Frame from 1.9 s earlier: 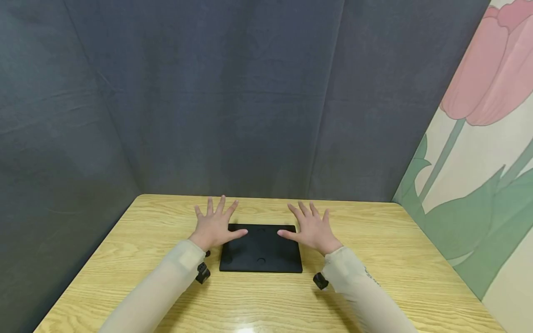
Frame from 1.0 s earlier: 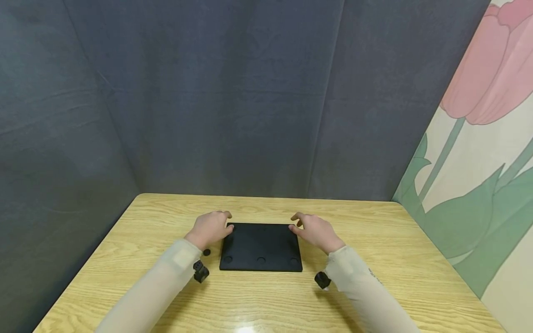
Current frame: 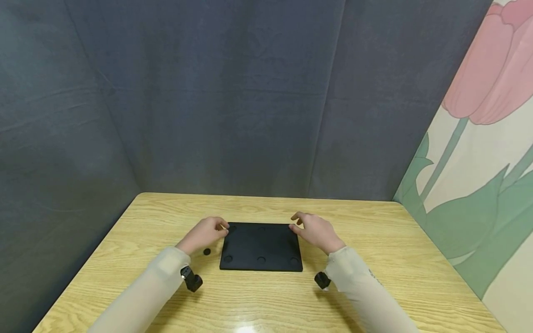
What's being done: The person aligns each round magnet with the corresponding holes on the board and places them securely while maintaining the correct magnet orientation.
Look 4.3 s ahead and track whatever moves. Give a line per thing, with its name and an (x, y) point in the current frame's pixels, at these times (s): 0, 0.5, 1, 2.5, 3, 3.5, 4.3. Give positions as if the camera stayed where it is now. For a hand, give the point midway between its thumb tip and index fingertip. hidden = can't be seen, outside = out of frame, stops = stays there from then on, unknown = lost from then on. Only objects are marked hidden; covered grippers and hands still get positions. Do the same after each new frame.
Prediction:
left hand: (235, 230) (235, 235) (235, 237) stops
right hand: (297, 224) (298, 224) (299, 224) (299, 223) (306, 214) (320, 210) (339, 222)

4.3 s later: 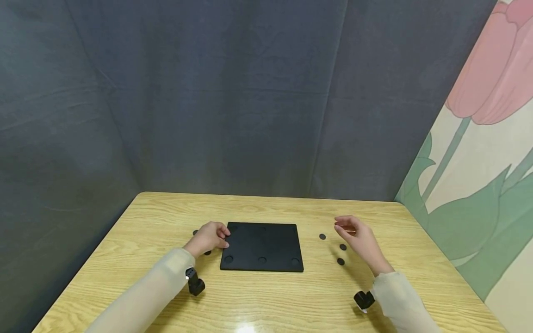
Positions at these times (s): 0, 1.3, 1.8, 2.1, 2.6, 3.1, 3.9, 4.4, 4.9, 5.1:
small dark round magnet: (341, 262) (341, 262) (340, 261) (340, 261) (341, 261) (341, 261) (341, 261) (337, 260) (327, 253) (321, 251)
right hand: (341, 223) (346, 254) (345, 257) (344, 259) (344, 261) (346, 262) (346, 263) (343, 261) (333, 254) (327, 252)

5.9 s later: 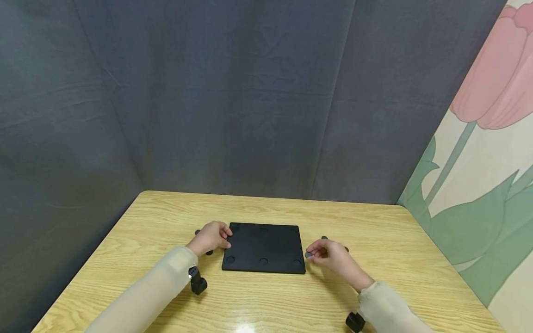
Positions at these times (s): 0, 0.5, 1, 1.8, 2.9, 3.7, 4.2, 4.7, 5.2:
small dark round magnet: (308, 254) (303, 256) (301, 258) (298, 260) stops
right hand: (315, 256) (309, 257) (306, 260) (303, 261) stops

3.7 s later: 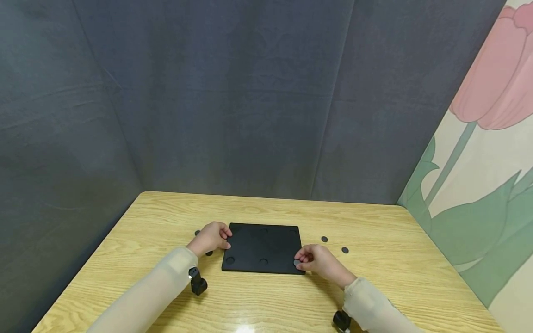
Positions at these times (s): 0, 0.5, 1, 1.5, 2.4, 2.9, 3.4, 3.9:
right hand: (302, 264) (302, 265) (302, 265) (302, 264) (309, 249) (323, 241) (339, 234) (348, 236)

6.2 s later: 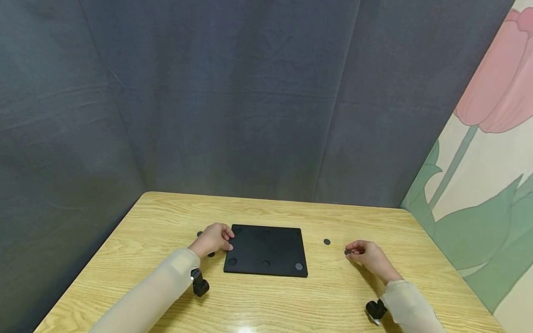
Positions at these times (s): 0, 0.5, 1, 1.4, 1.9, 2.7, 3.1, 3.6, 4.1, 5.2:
small dark round magnet: (347, 252) (348, 252) (348, 252) (348, 252) (347, 252) (341, 247) (335, 244) (325, 241) (315, 240) (300, 233)
right hand: (353, 254) (353, 254) (353, 254) (353, 254) (352, 254) (346, 249) (340, 247) (331, 243) (320, 241) (305, 233)

